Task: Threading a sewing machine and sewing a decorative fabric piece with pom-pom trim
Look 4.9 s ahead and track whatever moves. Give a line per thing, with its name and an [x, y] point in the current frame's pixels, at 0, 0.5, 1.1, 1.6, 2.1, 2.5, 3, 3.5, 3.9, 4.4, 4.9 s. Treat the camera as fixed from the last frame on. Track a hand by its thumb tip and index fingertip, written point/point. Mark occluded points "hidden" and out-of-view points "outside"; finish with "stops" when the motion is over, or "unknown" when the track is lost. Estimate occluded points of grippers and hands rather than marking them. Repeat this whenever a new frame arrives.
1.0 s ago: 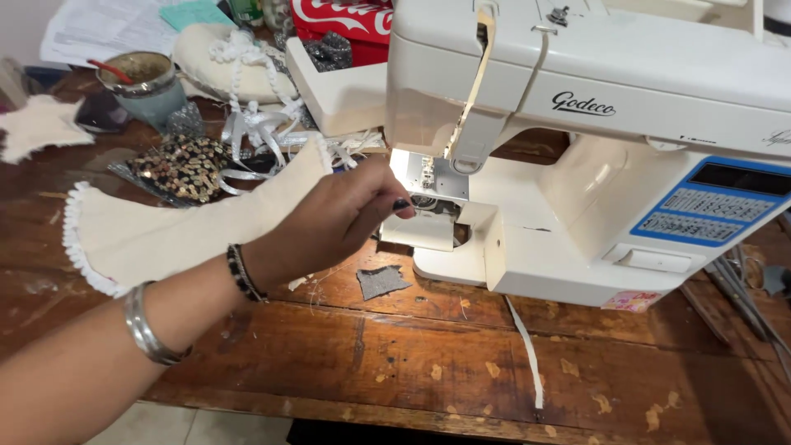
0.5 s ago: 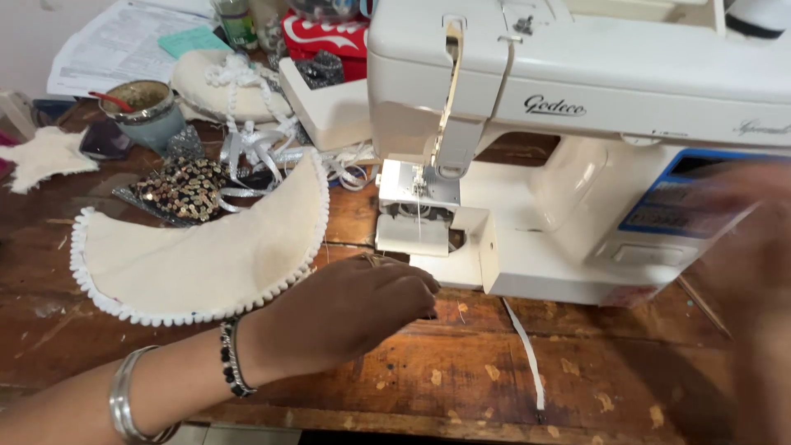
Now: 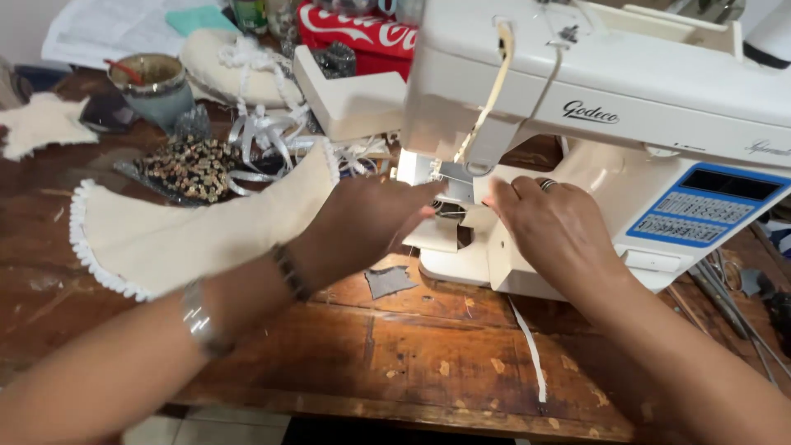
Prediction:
white sewing machine extension table: [350, 99] [350, 99] [350, 99] [350, 99] [350, 99] [350, 99] [350, 99] [350, 99] [350, 99] [369, 103] [287, 82]
white hinged bobbin cover: [433, 235] [433, 235] [433, 235] [433, 235] [401, 243] [422, 239] [428, 216] stops
thin white sewing thread: [462, 201] [454, 227] [435, 194] [433, 224] [425, 225] hidden hidden hidden hidden hidden hidden
left hand: [426, 211]/[444, 188] [416, 190]/[416, 207] [401, 213]/[409, 187] [407, 226]/[398, 233] [406, 271]/[432, 202] [403, 245]/[434, 193] [362, 197]/[359, 213] [240, 191]/[219, 212] [306, 198]/[281, 187] [370, 139]/[362, 77] [289, 127]/[267, 50]
right hand: [512, 200]/[514, 204] [476, 247]/[470, 229] [455, 209]/[465, 209] [468, 249]/[465, 240] [426, 268]/[419, 261] [491, 196]/[498, 192] [501, 157]/[505, 162] [453, 262]/[449, 251] [453, 279]/[448, 275] [440, 320]/[436, 308] [450, 329]/[437, 324]

